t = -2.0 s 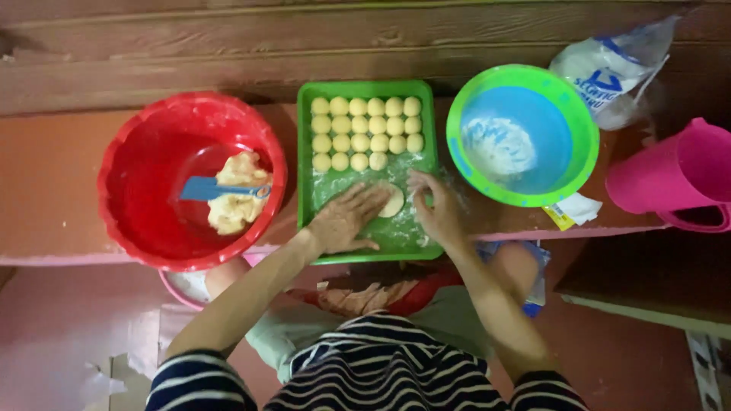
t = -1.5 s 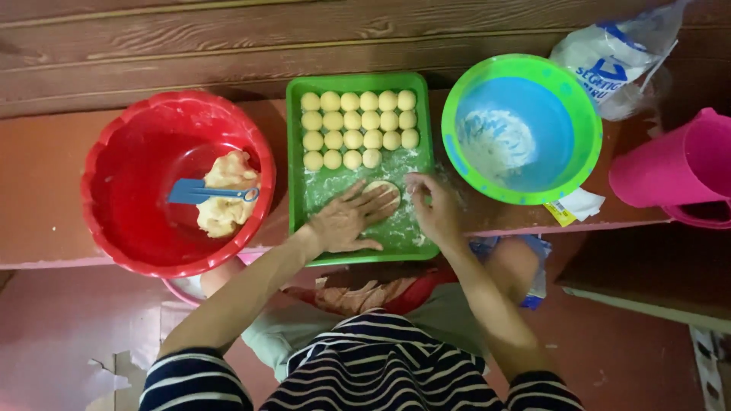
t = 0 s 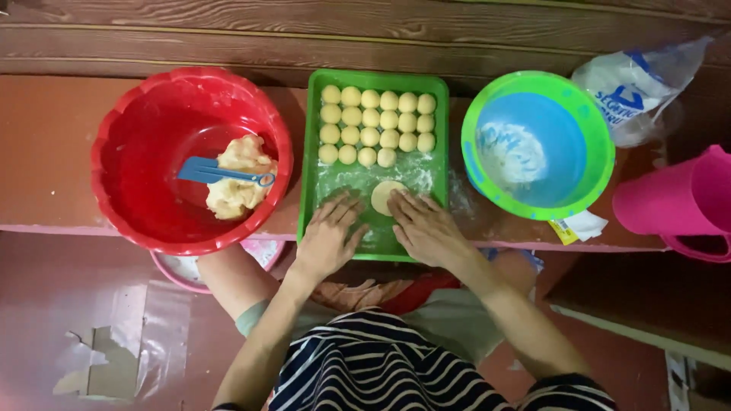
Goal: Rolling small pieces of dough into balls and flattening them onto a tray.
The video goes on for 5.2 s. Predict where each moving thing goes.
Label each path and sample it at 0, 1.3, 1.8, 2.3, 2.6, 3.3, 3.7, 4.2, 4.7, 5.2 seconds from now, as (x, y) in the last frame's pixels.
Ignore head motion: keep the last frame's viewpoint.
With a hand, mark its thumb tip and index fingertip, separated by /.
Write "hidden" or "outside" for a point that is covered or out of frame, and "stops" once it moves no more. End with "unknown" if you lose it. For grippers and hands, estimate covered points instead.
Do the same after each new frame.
flat pale dough disc: (391, 199) (389, 200) (390, 196) (378, 175) (368, 167) (383, 173) (382, 165) (378, 162) (378, 167) (378, 172)
left hand: (370, 227)/(366, 207) (369, 227)/(362, 211) (366, 224)/(363, 207) (375, 175)/(369, 176) (366, 168)/(363, 179) (381, 172)/(377, 172) (377, 165)/(376, 166) (376, 166)/(366, 171) (373, 168)/(368, 174) (376, 168)/(373, 166)
right hand: (387, 225)/(393, 209) (382, 224)/(376, 197) (395, 196)/(401, 180) (378, 175)/(391, 150) (377, 172)/(386, 152) (383, 170)/(390, 149) (383, 162)/(397, 136) (377, 168)/(390, 141) stops

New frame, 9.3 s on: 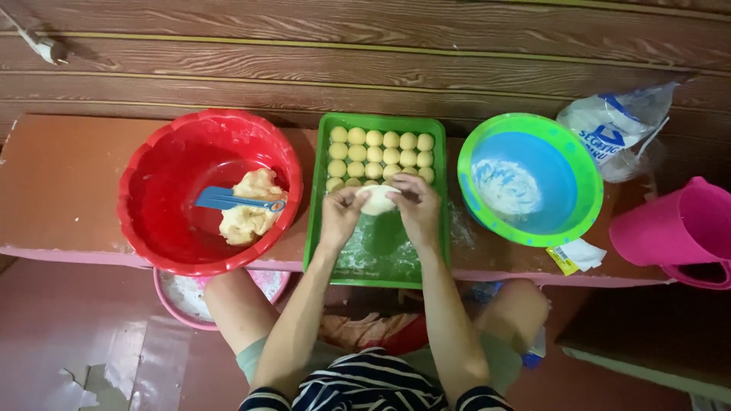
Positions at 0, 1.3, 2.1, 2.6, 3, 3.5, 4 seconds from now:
left hand: (373, 193)/(373, 195) (382, 199)/(377, 200) (379, 204)/(378, 197) (381, 203)/(377, 195) (381, 201)/(379, 202) (385, 208)/(382, 204) (379, 202)/(377, 204)

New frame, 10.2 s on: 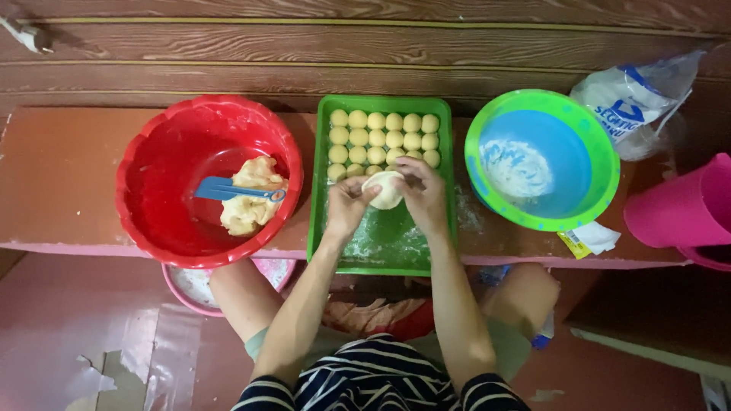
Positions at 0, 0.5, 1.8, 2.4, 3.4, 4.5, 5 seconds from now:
flat pale dough disc: (384, 190) (384, 187) (407, 179) (366, 192) (375, 200) (379, 205) (368, 202)
left hand: (382, 188)/(376, 177) (374, 175)/(370, 171) (362, 167)/(367, 159) (304, 166)/(361, 142) (314, 176)/(368, 148) (321, 177)/(372, 147) (313, 177)/(362, 147)
right hand: (388, 181)/(398, 161) (391, 179)/(403, 162) (410, 167)/(400, 160) (367, 223)/(368, 208) (366, 206)/(414, 172) (374, 203)/(422, 177) (396, 209)/(400, 189)

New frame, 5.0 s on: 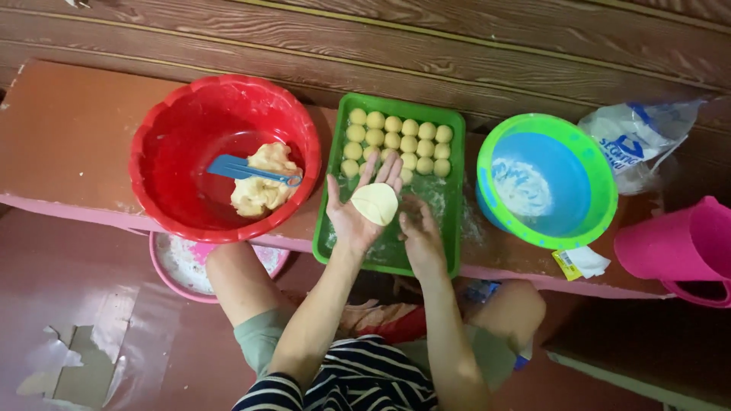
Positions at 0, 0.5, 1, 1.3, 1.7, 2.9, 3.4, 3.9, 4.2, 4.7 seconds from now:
flat pale dough disc: (375, 203) (380, 205) (378, 203) (380, 205) (385, 210) (395, 227) (394, 230) (394, 234) (389, 235) (396, 235)
left hand: (324, 172)/(375, 150) (335, 172)/(384, 154) (343, 173)/(393, 160) (339, 171)/(388, 155) (336, 175)/(392, 158) (363, 202)/(411, 181) (397, 209)/(414, 188) (381, 193)/(417, 185) (374, 194)/(422, 191) (367, 192)/(434, 189)
right hand: (399, 214)/(404, 195) (396, 210)/(401, 198) (383, 204)/(405, 193) (383, 214)/(398, 202) (371, 214)/(401, 194) (391, 216)/(438, 193) (407, 218)/(444, 196) (416, 215)/(427, 200) (391, 234)/(394, 225) (396, 239)/(394, 234)

